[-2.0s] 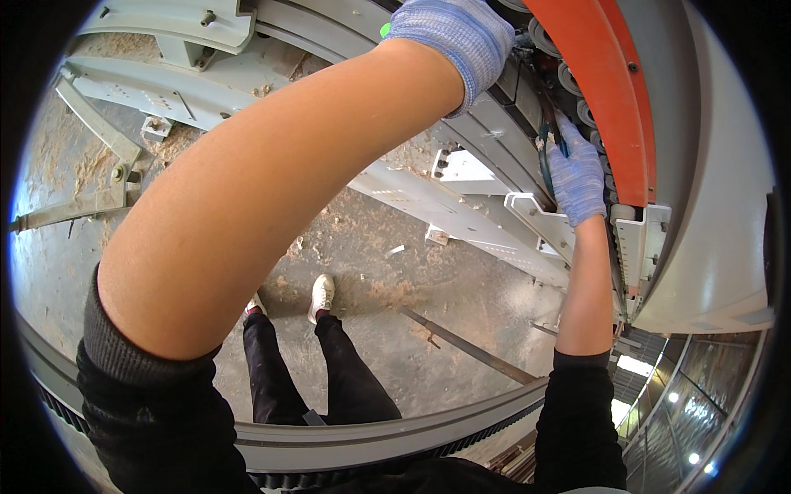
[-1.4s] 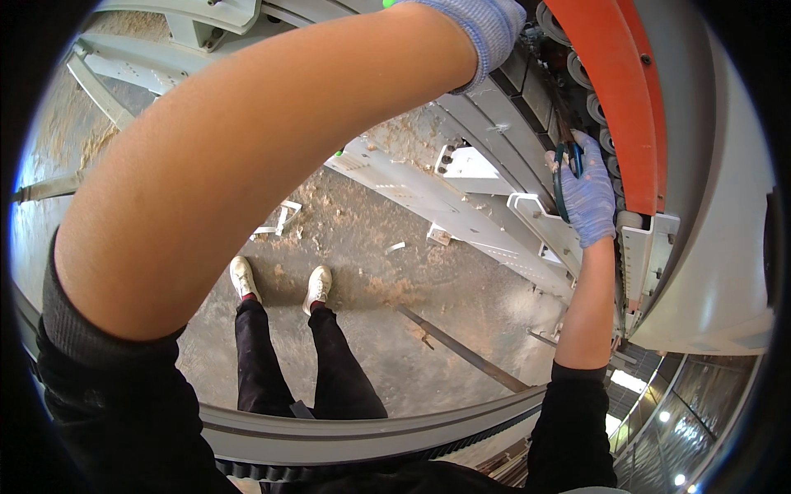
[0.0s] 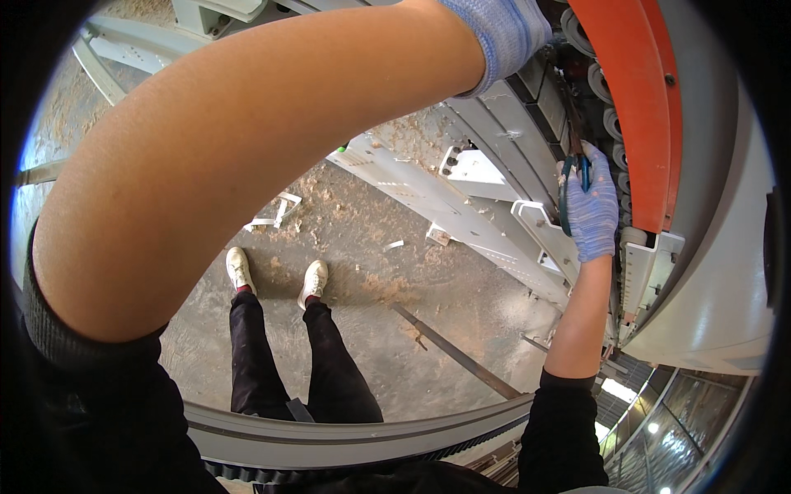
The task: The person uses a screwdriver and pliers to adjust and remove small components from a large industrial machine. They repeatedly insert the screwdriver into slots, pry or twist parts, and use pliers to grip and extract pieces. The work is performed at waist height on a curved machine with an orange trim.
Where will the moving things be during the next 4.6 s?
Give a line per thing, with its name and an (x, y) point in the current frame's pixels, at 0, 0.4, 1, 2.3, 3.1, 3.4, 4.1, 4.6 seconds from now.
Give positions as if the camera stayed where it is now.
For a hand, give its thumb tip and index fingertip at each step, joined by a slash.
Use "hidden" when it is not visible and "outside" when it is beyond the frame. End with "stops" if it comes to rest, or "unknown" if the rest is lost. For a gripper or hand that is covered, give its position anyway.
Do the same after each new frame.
green and black screwdriver: hidden hidden hidden hidden hidden (468, 40) (507, 9) hidden
left hand: (506, 24)/(501, 21) (494, 24)/(494, 21) (511, 25)/(503, 25) (491, 34)/(496, 28) (491, 43)/(507, 30) (496, 58)/(519, 21) (528, 16)/outside outside
right hand: (571, 168)/(575, 145) (565, 166)/(574, 147) (567, 167)/(577, 145) (561, 163)/(575, 140) stops

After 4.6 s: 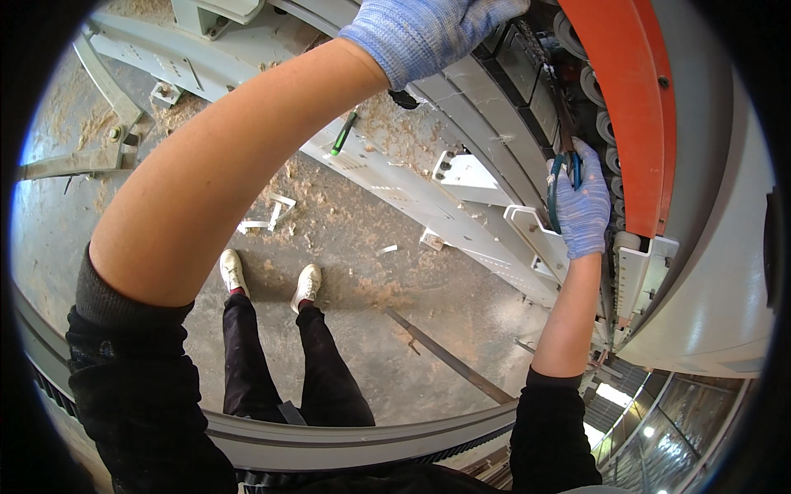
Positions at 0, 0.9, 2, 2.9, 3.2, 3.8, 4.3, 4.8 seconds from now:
green and black screwdriver: hidden hidden (513, 12) (508, 113) (500, 144) (500, 51) (492, 30) (488, 29)
left hand: outside outside (541, 29)/(528, 0) (516, 106)/(554, 88) (503, 128)/(525, 115) (520, 71)/(523, 37) (511, 47)/(519, 18) (512, 42)/(516, 14)
right hand: (552, 163)/(567, 143) (553, 162)/(567, 145) (553, 159)/(568, 141) (552, 161)/(567, 141) (554, 165)/(566, 140) (552, 156)/(572, 130) (555, 154)/(576, 123) (557, 161)/(575, 124)

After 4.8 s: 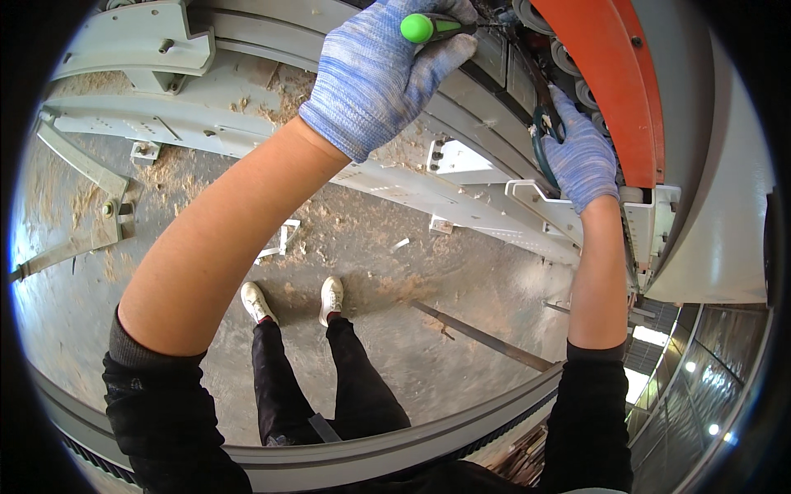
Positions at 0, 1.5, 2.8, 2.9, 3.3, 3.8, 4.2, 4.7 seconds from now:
green and black screwdriver: (445, 27) (425, 18) (430, 29) (435, 30) (445, 32) (437, 29) (418, 28) (276, 36)
scissors with dark teal handles: (544, 99) (545, 103) (538, 111) (541, 111) (546, 112) (549, 114) (546, 114) (531, 158)
left hand: (473, 35)/(470, 4) (458, 22)/outside (458, 38)/(449, 11) (461, 41)/(450, 12) (463, 46)/(453, 17) (463, 40)/(449, 11) (452, 28)/(445, 1) (321, 20)/(306, 9)
right hand: (544, 131)/(554, 89) (538, 132)/(551, 101) (544, 129)/(552, 92) (544, 131)/(552, 93) (546, 125)/(555, 96) (539, 133)/(547, 105) (533, 131)/(547, 99) (509, 191)/(518, 146)

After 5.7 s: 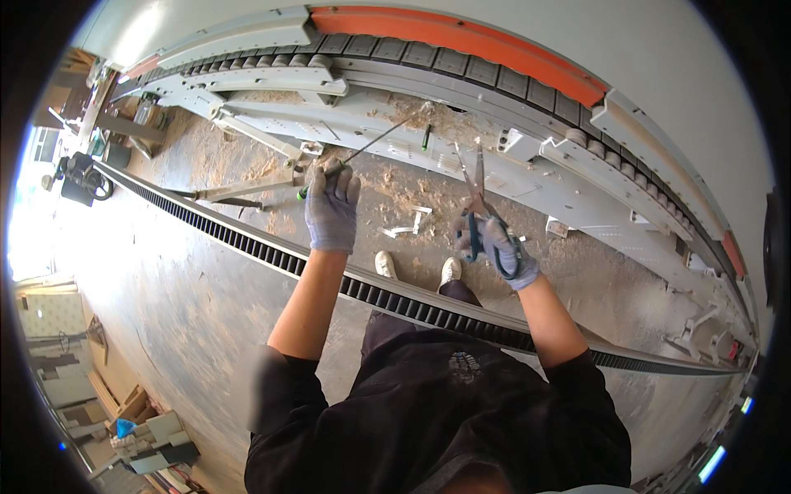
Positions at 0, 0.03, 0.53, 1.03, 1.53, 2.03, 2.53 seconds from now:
green and black screwdriver: (342, 164) (345, 167) (372, 257) (201, 349) (171, 382) (142, 361) (123, 350)
scissors with dark teal handles: (478, 203) (478, 201) (406, 179) (180, 309) (149, 353) (121, 336) (106, 327)
left hand: (315, 174)/(327, 167) (319, 174)/(330, 167) (365, 295)/(357, 269) (199, 359)/(205, 347) (176, 387)/(169, 380) (144, 368)/(145, 357) (125, 355)/(126, 350)
right hand: (487, 217)/(461, 199) (481, 216)/(463, 196) (385, 205)/(390, 166) (178, 316)/(184, 310) (144, 350)/(154, 357) (127, 354)/(121, 336) (114, 339)/(102, 324)

